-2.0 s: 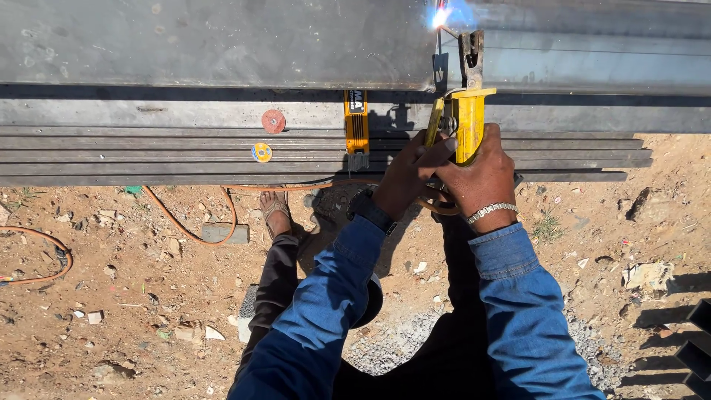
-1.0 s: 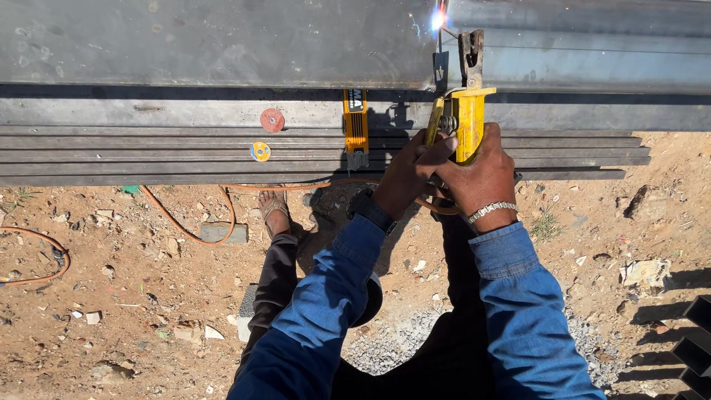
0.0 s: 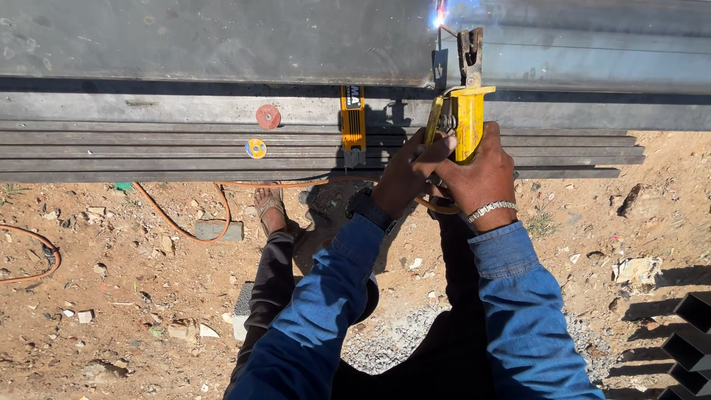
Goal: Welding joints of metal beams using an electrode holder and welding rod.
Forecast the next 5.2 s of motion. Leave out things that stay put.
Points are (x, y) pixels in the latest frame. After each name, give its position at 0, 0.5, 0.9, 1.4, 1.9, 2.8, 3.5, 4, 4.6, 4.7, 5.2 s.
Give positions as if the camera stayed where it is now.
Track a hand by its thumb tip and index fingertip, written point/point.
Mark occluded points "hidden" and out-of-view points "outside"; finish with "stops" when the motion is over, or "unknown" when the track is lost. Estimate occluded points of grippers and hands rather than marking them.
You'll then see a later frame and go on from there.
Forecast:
right hand: (420, 163)/(470, 134) (422, 161)/(470, 135) (431, 155)/(473, 134) (428, 156)/(471, 135) (436, 154)/(477, 131) stops

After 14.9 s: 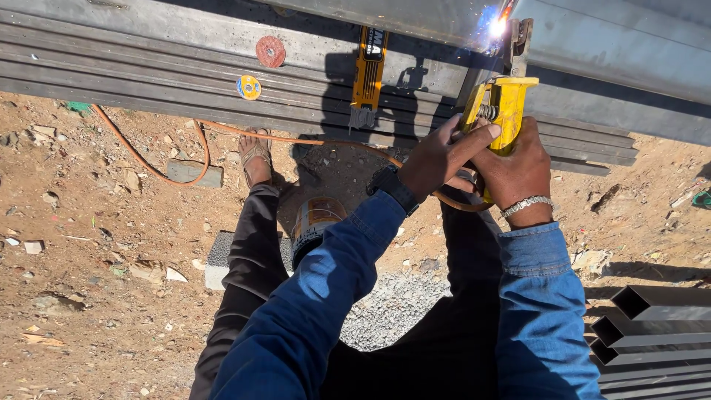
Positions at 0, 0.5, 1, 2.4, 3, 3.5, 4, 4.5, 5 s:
yellow electrode holder: (510, 94) (508, 94) (509, 93) (519, 150) (534, 137) (487, 215) (510, 174) (520, 117) hidden
long grey welding rod: hidden hidden hidden hidden hidden hidden (341, 170) (362, 215) (487, 146)
left hand: (483, 135)/(486, 123) (484, 135)/(484, 120) (483, 179)/(498, 131) (532, 226)/(510, 167) (326, 154)/(319, 145) (331, 133)/(326, 135) (360, 230)/(360, 233) (381, 307)/(372, 299) (427, 189)/(415, 168)
right hand: (469, 140)/(503, 131) (467, 139)/(501, 130) (468, 139)/(502, 128) (490, 166)/(507, 137) (526, 158)/(511, 154) (478, 240)/(472, 200) (505, 219)/(497, 198) (507, 139)/(485, 127) unknown

